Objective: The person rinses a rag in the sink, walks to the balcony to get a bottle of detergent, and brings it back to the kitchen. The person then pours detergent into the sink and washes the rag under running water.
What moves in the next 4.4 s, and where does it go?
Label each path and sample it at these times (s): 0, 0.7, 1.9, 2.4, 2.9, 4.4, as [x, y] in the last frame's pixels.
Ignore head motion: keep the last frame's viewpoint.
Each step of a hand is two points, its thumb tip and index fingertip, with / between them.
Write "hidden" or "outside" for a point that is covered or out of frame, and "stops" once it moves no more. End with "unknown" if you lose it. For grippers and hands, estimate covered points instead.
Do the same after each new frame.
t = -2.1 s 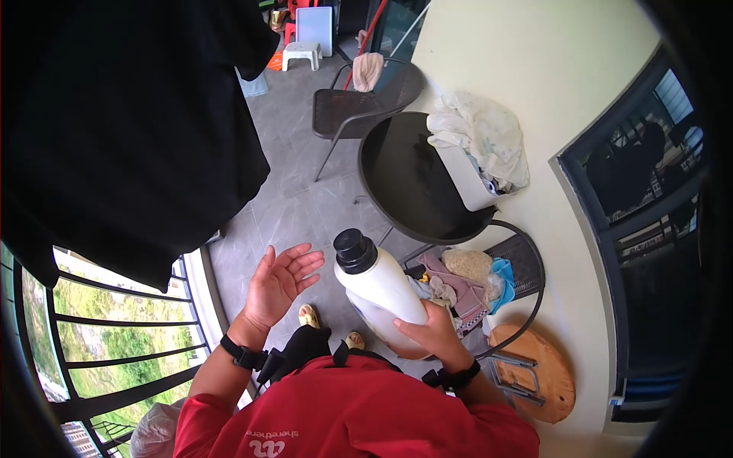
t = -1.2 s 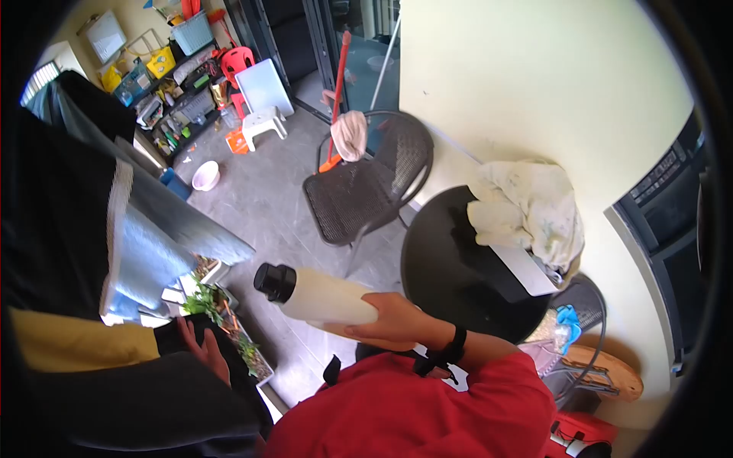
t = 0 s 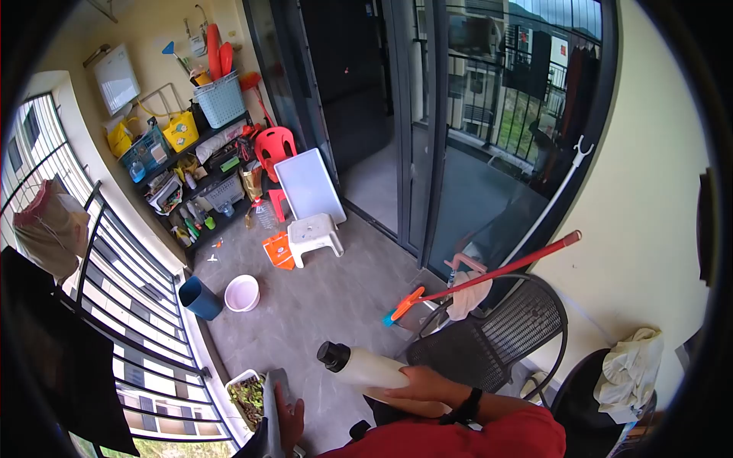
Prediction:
white detergent bottle: [384, 378] [311, 239] [362, 127] [378, 104] [393, 94] [405, 75]
black bottle cap: [333, 356] [283, 234] [351, 121] [368, 101] [381, 91] [397, 75]
left hand: [302, 405]/[278, 385] [241, 317]/[236, 320] [346, 130]/[351, 136] [374, 107]/[378, 111] [385, 92]/[390, 94] [392, 75]/[397, 75]
right hand: [386, 394]/[396, 380] [320, 245]/[327, 248] [356, 124]/[359, 129] [377, 102]/[380, 106] [395, 93]/[397, 97] [406, 73]/[405, 75]

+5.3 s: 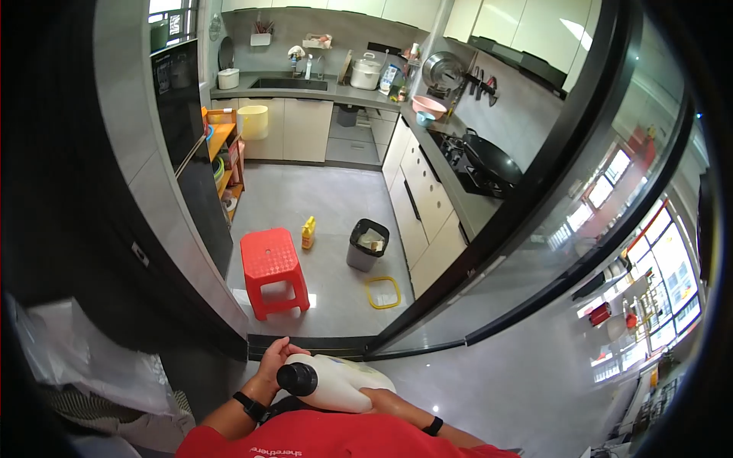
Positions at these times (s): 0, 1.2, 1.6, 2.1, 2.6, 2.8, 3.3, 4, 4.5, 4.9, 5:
white detergent bottle: [338, 384] [338, 203] [350, 166] [355, 143] [343, 103] [339, 87] [333, 67] [325, 66] stops
black bottle cap: [297, 378] [310, 195] [328, 161] [339, 138] [338, 99] [336, 82] [328, 64] [316, 55] stops
left hand: [284, 339]/[304, 353] [306, 187]/[315, 190] [318, 156]/[329, 158] [333, 132]/[340, 134] [330, 94]/[336, 96] [327, 77]/[333, 80] [319, 61]/[324, 62] [316, 53]/[317, 52] [316, 55]/[315, 56] stops
right hand: [353, 413]/[352, 401] [347, 207]/[347, 208] [362, 167]/[361, 171] [360, 144]/[359, 147] [348, 106]/[349, 108] [346, 89]/[346, 92] [340, 69]/[339, 70] [328, 65]/[330, 67] stops

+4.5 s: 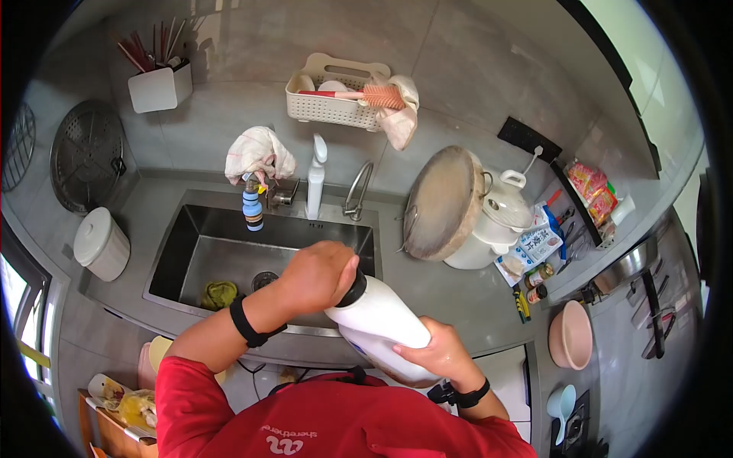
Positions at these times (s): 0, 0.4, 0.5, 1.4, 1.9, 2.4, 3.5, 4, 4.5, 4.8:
white detergent bottle: [384, 330] [388, 319] [384, 321] [387, 323] [387, 324] [379, 322] hidden hidden [356, 318] [340, 314]
black bottle cap: [348, 286] [354, 271] [347, 273] [350, 275] [346, 278] [333, 280] [306, 286] [302, 285] [226, 246] [216, 287]
left hand: [354, 265]/[346, 267] [338, 280]/[362, 253] [325, 282]/[362, 257] [335, 289]/[358, 262] [340, 287]/[352, 255] [335, 288]/[343, 262] [307, 296]/[315, 268] [302, 283]/[304, 258] [204, 232]/[226, 237] [199, 275]/[212, 282]

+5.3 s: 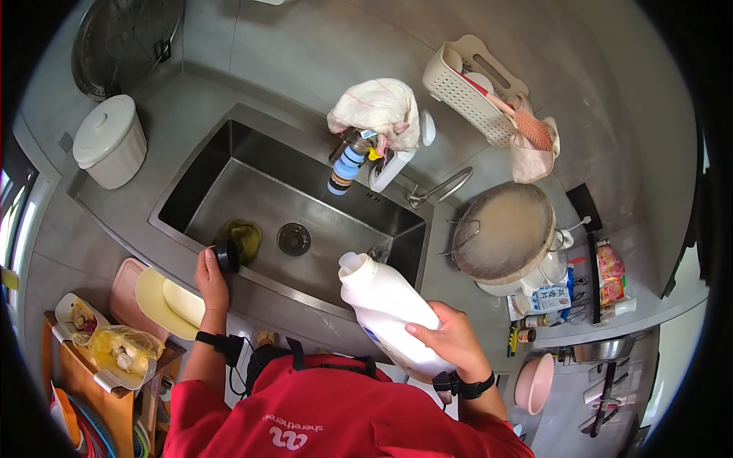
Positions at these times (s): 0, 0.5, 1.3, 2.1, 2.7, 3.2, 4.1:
white detergent bottle: [393, 314] [367, 303] [359, 296] [363, 290] [381, 299] [451, 306] [491, 334]
black bottle cap: [227, 258] [226, 261] [228, 263] [230, 265] [229, 263] [230, 259] [394, 250]
left hand: [206, 251]/[217, 251] [203, 254]/[217, 251] [204, 254]/[218, 252] [208, 253]/[223, 252] [208, 254]/[222, 252] [213, 252]/[223, 251] [428, 251]/[426, 238]
right hand: [408, 327]/[416, 314] [389, 314]/[401, 304] [377, 292]/[393, 290] [379, 289]/[393, 285] [399, 299]/[407, 293] [482, 311]/[473, 312] [515, 345]/[496, 346]

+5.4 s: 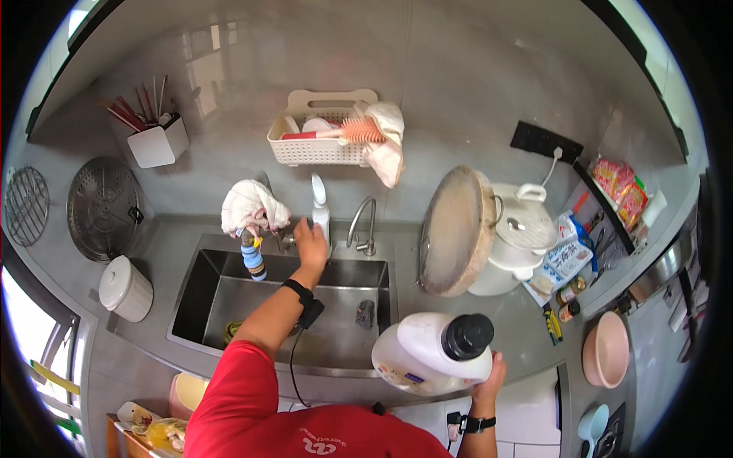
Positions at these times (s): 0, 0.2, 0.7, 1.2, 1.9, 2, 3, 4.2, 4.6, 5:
black bottle cap: [467, 337] [475, 341] [501, 339] [501, 331] [478, 331] [478, 331] [464, 336] [451, 330] stops
left hand: [317, 227]/[304, 219] [308, 226]/[299, 228] [311, 232]/[307, 230] [328, 282]/[324, 278] [262, 356]/[266, 357] [260, 358]/[266, 358] [294, 354]/[297, 349] [312, 354]/[313, 352] [329, 362]/[332, 358] [332, 369]/[334, 364]
right hand: [503, 354]/[480, 361] [503, 354]/[483, 360] [504, 359]/[500, 349] [503, 358]/[497, 346] [526, 343]/[521, 325] [527, 343]/[532, 312] [463, 351]/[470, 317] [471, 366]/[491, 334] [461, 353]/[485, 325] [465, 356]/[488, 316]

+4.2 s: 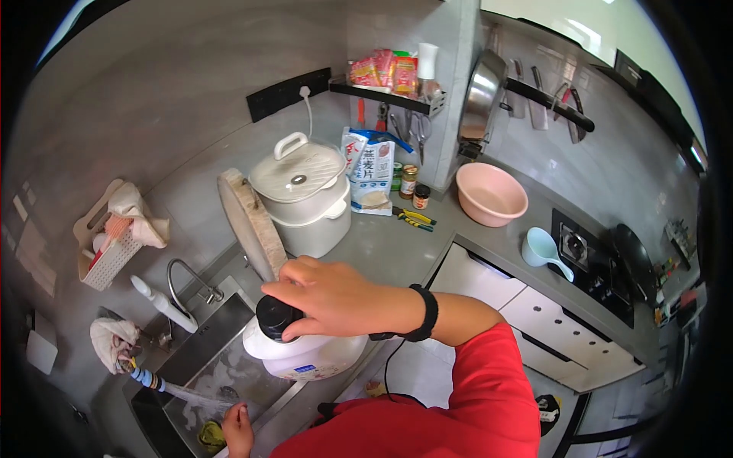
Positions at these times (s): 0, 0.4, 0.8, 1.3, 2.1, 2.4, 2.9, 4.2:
white detergent bottle: [304, 347] [304, 347] [304, 347] [304, 347] [304, 347] [302, 341] [322, 317] [358, 269]
black bottle cap: [278, 316] [277, 316] [278, 318] [275, 323] [270, 317] [279, 316] [302, 282] [366, 214]
left hand: [242, 410]/[243, 407] [251, 405]/[252, 401] [258, 409]/[258, 404] [263, 403]/[262, 396] [266, 418]/[263, 413] [273, 431]/[270, 426] [285, 439]/[282, 435] [211, 429]/[209, 427]
right hand: [295, 338]/[285, 301] [278, 334]/[269, 300] [281, 334]/[259, 293] [281, 346]/[258, 302] [287, 345]/[259, 288] [332, 347]/[316, 297] [347, 312]/[338, 273] [408, 263]/[411, 247]

